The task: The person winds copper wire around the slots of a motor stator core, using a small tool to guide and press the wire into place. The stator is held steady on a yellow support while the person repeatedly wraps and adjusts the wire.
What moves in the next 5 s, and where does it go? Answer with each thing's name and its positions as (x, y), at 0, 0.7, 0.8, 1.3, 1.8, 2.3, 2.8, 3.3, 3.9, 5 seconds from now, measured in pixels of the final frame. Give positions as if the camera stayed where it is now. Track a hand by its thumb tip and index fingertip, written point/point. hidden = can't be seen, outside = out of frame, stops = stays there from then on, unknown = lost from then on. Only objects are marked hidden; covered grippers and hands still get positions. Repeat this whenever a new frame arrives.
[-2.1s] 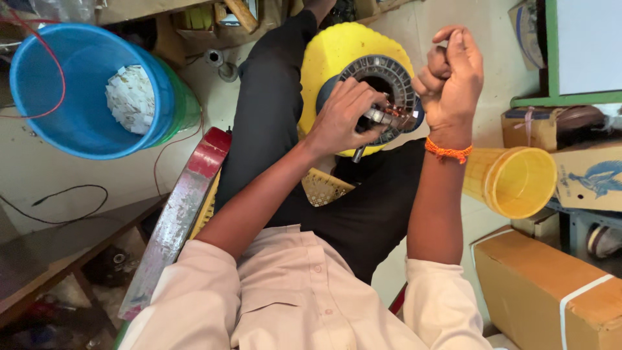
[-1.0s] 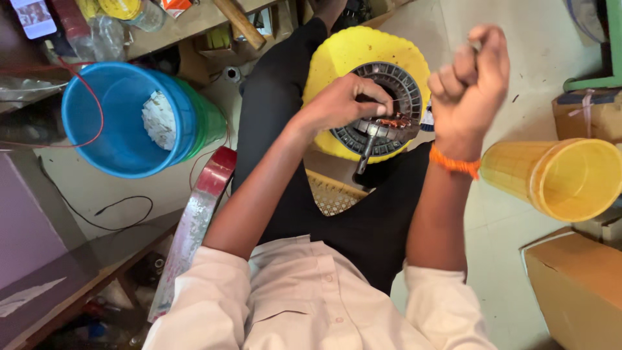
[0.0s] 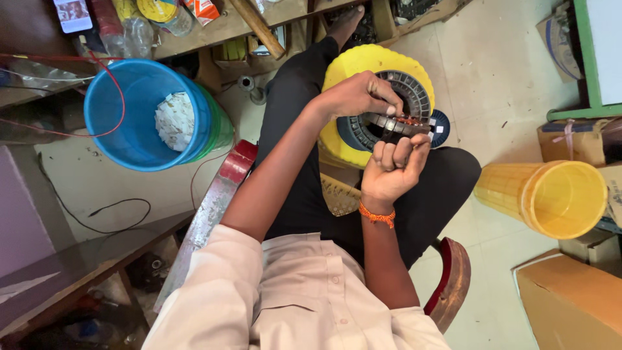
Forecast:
metal stator core with shaft and copper windings: (397, 124) (400, 129) (399, 129) (398, 129) (399, 132) (401, 130) (403, 130) (406, 130) (404, 136) (403, 130)
left hand: (396, 113)/(404, 110) (393, 136)/(402, 114) (392, 136)/(401, 114) (395, 138)/(398, 116) (396, 141)/(400, 119) (401, 140)/(402, 117) (400, 140)/(404, 117) (399, 142)/(403, 118) (419, 117)/(408, 106) (407, 135)/(412, 106)
right hand: (424, 145)/(414, 144) (473, 161)/(460, 158) (481, 141)/(464, 143) (429, 70)/(415, 85) (457, 71)/(441, 86) (456, 79)/(437, 95) (470, 87)/(452, 101) (432, 46)/(419, 59) (443, 25)/(427, 37) (443, 165)/(430, 159)

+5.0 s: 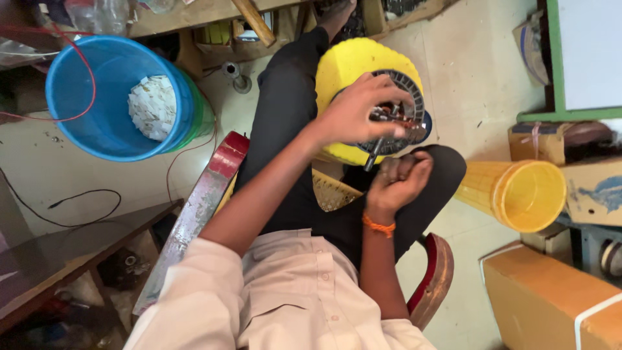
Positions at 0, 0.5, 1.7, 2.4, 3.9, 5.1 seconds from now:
left hand: (398, 132)/(405, 104) (387, 139)/(394, 116) (396, 111)/(403, 108) (398, 114)/(402, 105) (388, 137)/(389, 112) (402, 115)/(391, 110)
right hand: (429, 162)/(416, 156) (480, 122)/(463, 121) (479, 57)/(460, 62) (417, 152)/(404, 147) (472, 85)/(452, 94) (402, 30)/(388, 45)

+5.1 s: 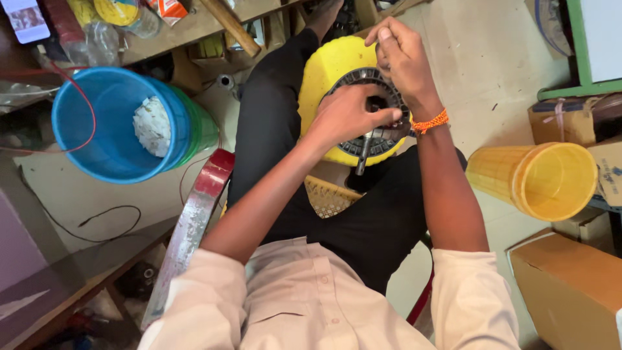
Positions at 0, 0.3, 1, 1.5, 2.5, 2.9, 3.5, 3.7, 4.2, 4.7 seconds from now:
left hand: (392, 113)/(383, 107) (374, 110)/(382, 108) (375, 133)/(374, 105) (368, 132)/(368, 112) (367, 133)/(372, 111) (382, 139)/(372, 109) (384, 131)/(370, 110) (385, 133)/(370, 110) (368, 109)/(373, 105) (354, 107)/(362, 108)
right hand: (382, 24)/(370, 41) (435, 38)/(417, 46) (405, 154)/(394, 152) (458, 104)/(439, 105) (444, 52)/(426, 62) (409, 30)/(394, 40) (454, 31)/(441, 34) outside/(412, 1) (439, 37)/(422, 39) (511, 142)/(523, 127)

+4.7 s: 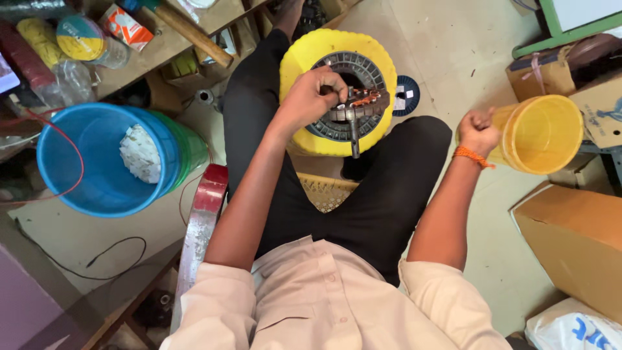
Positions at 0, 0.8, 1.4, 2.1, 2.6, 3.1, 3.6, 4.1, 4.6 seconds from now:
left hand: (335, 97)/(343, 96) (324, 100)/(335, 99) (331, 95)/(338, 92) (332, 95)/(339, 94) (332, 100)/(337, 99) (343, 100)/(346, 102) (340, 100)/(343, 101) (365, 124)/(359, 78) (361, 120)/(359, 98)
right hand: (494, 103)/(503, 87) (504, 189)/(502, 177) (353, 119)/(356, 95) (372, 145)/(365, 139) (397, 159)/(382, 163) (389, 147)/(379, 153) (366, 146)/(383, 126) (374, 155)/(375, 158) (398, 100)/(405, 102)

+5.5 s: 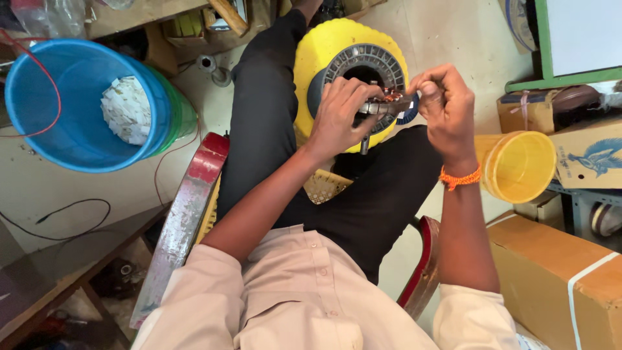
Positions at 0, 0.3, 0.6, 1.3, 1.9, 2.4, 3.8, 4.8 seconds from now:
left hand: (377, 117)/(379, 94) (381, 118)/(379, 92) (396, 94)/(389, 88) (367, 89)/(373, 84) (368, 114)/(372, 85) (363, 116)/(369, 94) (361, 128)/(366, 102) (359, 96)/(366, 91)
right hand: (425, 80)/(422, 86) (443, 86)/(456, 55) (439, 72)/(470, 27) (373, 165)/(401, 123) (407, 185)/(428, 165) (437, 63)/(463, 26) (426, 22)/(436, 24) (368, 132)/(390, 111)

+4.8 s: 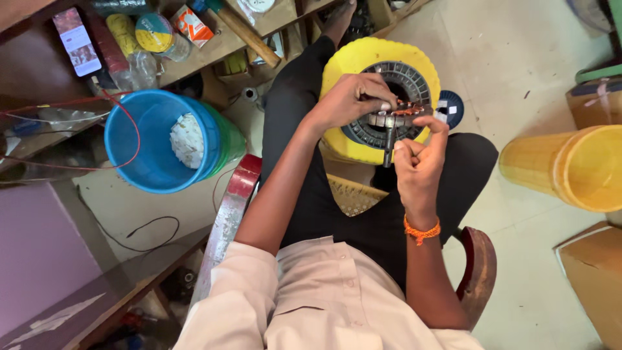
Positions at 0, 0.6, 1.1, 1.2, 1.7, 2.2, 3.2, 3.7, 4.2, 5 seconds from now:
left hand: (387, 109)/(393, 103) (393, 131)/(396, 105) (397, 128)/(396, 107) (398, 129)/(397, 106) (421, 103)/(424, 96) (402, 108)/(409, 99) (399, 130)/(398, 109) (408, 110)/(396, 88) (403, 105)/(407, 97) (413, 125)/(406, 94)
right hand: (397, 143)/(416, 120) (413, 171)/(434, 150) (431, 91)/(439, 50) (428, 79)/(429, 39) (417, 67)/(418, 29) (404, 140)/(417, 99) (439, 97)/(494, 49) (415, 68)/(440, 13) (444, 99)/(489, 40) (414, 167)/(448, 128)

